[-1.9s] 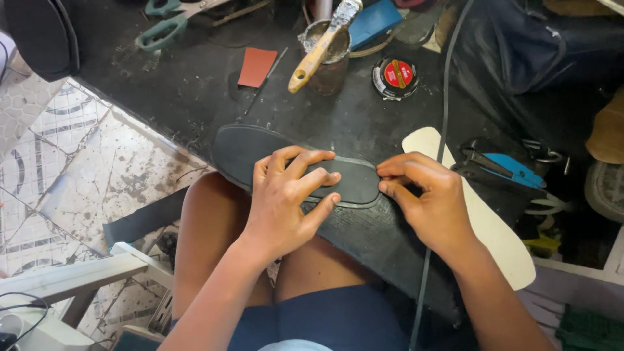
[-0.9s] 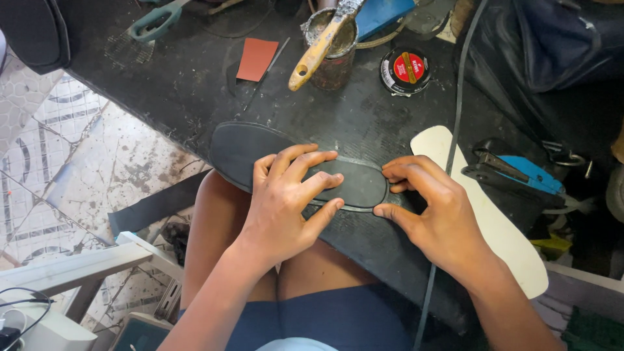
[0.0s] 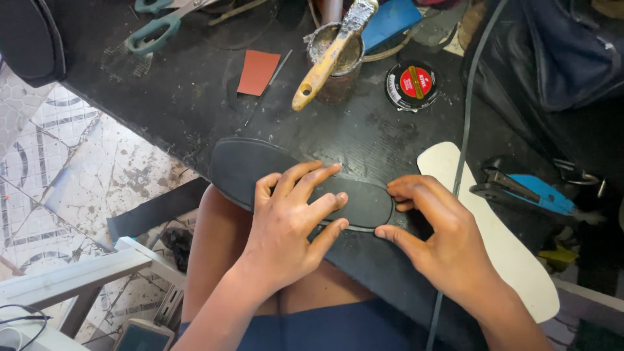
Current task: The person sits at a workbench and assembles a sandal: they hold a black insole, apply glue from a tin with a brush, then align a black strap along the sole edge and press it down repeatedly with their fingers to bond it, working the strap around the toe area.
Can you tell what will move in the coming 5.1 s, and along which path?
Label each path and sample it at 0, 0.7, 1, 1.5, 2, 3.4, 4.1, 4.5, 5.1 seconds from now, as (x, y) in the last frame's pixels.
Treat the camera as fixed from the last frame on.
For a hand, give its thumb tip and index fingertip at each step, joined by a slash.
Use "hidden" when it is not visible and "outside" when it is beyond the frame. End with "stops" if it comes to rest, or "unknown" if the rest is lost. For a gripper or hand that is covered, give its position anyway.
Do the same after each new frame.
left hand: (343, 225)/(341, 201) (340, 223)/(341, 199) (339, 224)/(341, 198) (340, 224)/(342, 197) (341, 224)/(341, 201) (267, 197)/(259, 165) (266, 198)/(246, 160) (232, 182)/(207, 148) (235, 181)/(215, 160)
right hand: (378, 234)/(392, 193) (379, 231)/(391, 190) (378, 229)/(392, 190) (377, 229)/(392, 190) (377, 230)/(392, 192) (366, 218)/(366, 202) (371, 220)/(373, 201) (370, 217)/(372, 194) (354, 226)/(355, 195)

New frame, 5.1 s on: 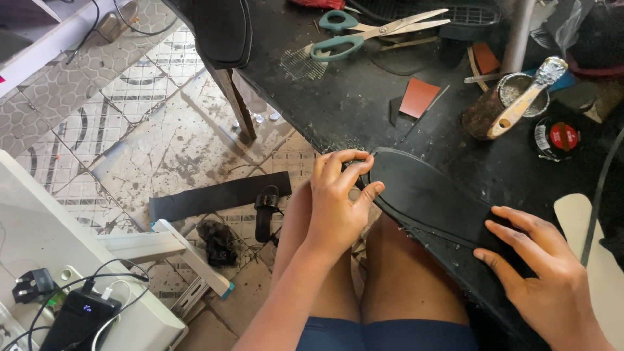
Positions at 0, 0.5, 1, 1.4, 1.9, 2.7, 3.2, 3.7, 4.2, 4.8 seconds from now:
black sandal sole with insole: (439, 203) (439, 205) (441, 208) (441, 206) (441, 206) (439, 207) (437, 208) (432, 208) (429, 205) (426, 204)
left hand: (383, 186)/(372, 164) (384, 191)/(373, 169) (385, 194)/(373, 170) (384, 194)/(373, 167) (383, 194)/(371, 165) (381, 190)/(371, 165) (378, 194)/(399, 156) (380, 215)/(397, 161) (377, 214)/(395, 160) (383, 207)/(394, 161)
right hand: (483, 252)/(492, 225) (481, 253)/(490, 226) (479, 248)/(496, 217) (480, 251)/(492, 210) (482, 251)/(491, 213) (481, 254)/(488, 217) (479, 257)/(485, 219) (473, 263)/(483, 224) (472, 261)/(482, 222) (472, 252)/(482, 220)

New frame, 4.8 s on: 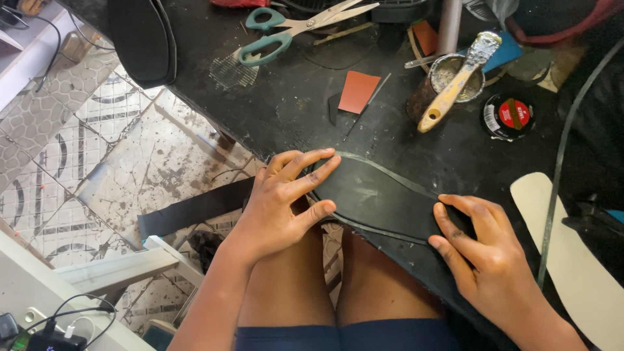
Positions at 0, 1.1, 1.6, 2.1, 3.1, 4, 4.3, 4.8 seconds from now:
black sandal sole with insole: (378, 200) (386, 200) (386, 199) (398, 205) (410, 210) (406, 211) (404, 213) (399, 210)
left hand: (335, 210)/(339, 160) (335, 204)/(335, 150) (333, 203)/(338, 151) (335, 205)/(346, 157) (357, 232)/(371, 209) (366, 238)/(369, 212) (362, 233)/(367, 209) (388, 236)/(369, 210)
right hand: (431, 243)/(437, 210) (446, 247)/(453, 198) (444, 248)/(455, 198) (479, 236)/(473, 208) (461, 255)/(483, 217) (464, 258)/(479, 217) (460, 267)/(480, 230) (451, 272)/(475, 239)

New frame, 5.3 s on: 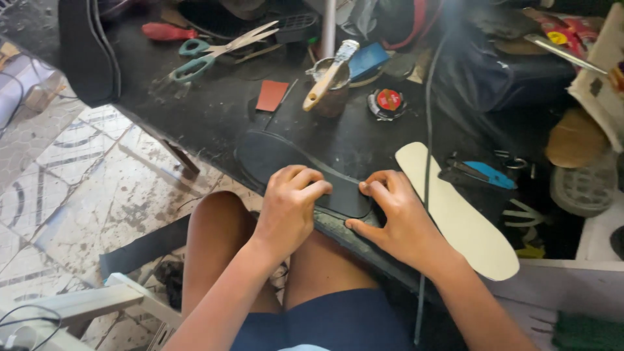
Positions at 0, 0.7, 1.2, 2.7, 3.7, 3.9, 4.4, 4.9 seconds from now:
long thin black strap: (427, 174) (415, 182) hidden (438, 233) (433, 265) (431, 271) (353, 205) (349, 206)
left hand: (313, 196)/(328, 188) (315, 205)/(327, 194) (329, 205)/(327, 196) (322, 212)/(341, 192) (328, 217)/(337, 194) (335, 212)/(338, 191) stops
right hand: (354, 224)/(365, 191) (431, 39)/(443, 43) outside (419, 169)/(403, 154) (383, 182)/(372, 162) (378, 191)/(367, 171) (377, 199)/(366, 179) (376, 200)/(366, 179)

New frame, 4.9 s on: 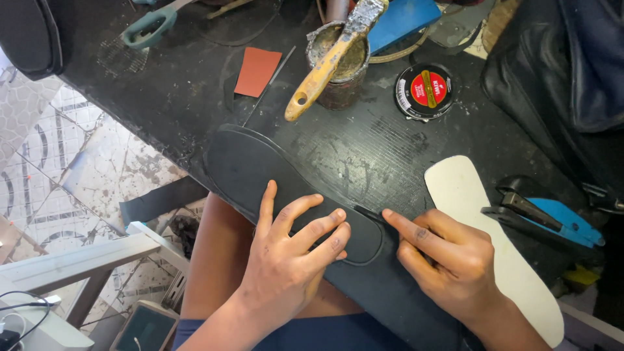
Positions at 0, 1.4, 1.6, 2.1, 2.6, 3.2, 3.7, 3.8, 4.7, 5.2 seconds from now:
black sandal sole with insole: (288, 197) (283, 206) (283, 208) (285, 214) (278, 214) (273, 208) (268, 204) (265, 204) (263, 205) (259, 204)
long thin black strap: (371, 214) (374, 225) (375, 226) (380, 232) (382, 234) (382, 243) (375, 248) (371, 250) (364, 259) (358, 264)
left hand: (341, 252)/(344, 231) (339, 259)/(362, 216) (340, 257)/(361, 220) (344, 265)/(362, 226) (346, 279)/(364, 226) (340, 272)/(356, 220) (339, 270)/(351, 218) (337, 269)/(349, 218) (335, 268)/(346, 220) (329, 269)/(340, 221)
right hand: (404, 236)/(391, 210) (402, 246)/(384, 222) (402, 246)/(385, 222) (402, 250)/(388, 231) (395, 247)/(391, 230) (393, 248)/(388, 236) (377, 246)/(379, 250) (376, 248)/(375, 249) (357, 270)/(357, 263) (345, 275)/(346, 266)

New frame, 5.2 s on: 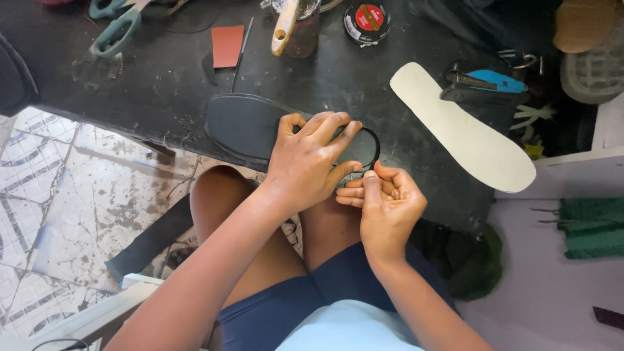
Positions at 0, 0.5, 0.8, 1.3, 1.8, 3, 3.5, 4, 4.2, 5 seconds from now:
black sandal sole with insole: (289, 137) (284, 135) (285, 135) (288, 139) (292, 140) (290, 141) (298, 142) (300, 140) (298, 142) (320, 199)
long thin black strap: (376, 156) (373, 156) (373, 157) (376, 158) (366, 194) (351, 192) (363, 193) (363, 190) (364, 191) (406, 189)
left hand: (357, 168)/(355, 125) (356, 164)/(352, 123) (356, 164)/(354, 123) (357, 166)/(358, 129) (363, 169)/(361, 131) (354, 162)/(360, 130) (338, 157)/(367, 134) (348, 153)/(358, 121) (353, 152)/(367, 108) (362, 154)/(358, 131)
right hand: (369, 172)/(367, 167) (364, 175)/(363, 169) (361, 176)/(359, 170) (368, 171)/(363, 172) (372, 176)/(369, 173) (370, 169)/(380, 167) (377, 168)/(383, 173) (377, 160)/(385, 165) (377, 159)/(386, 164) (395, 133)/(396, 130)

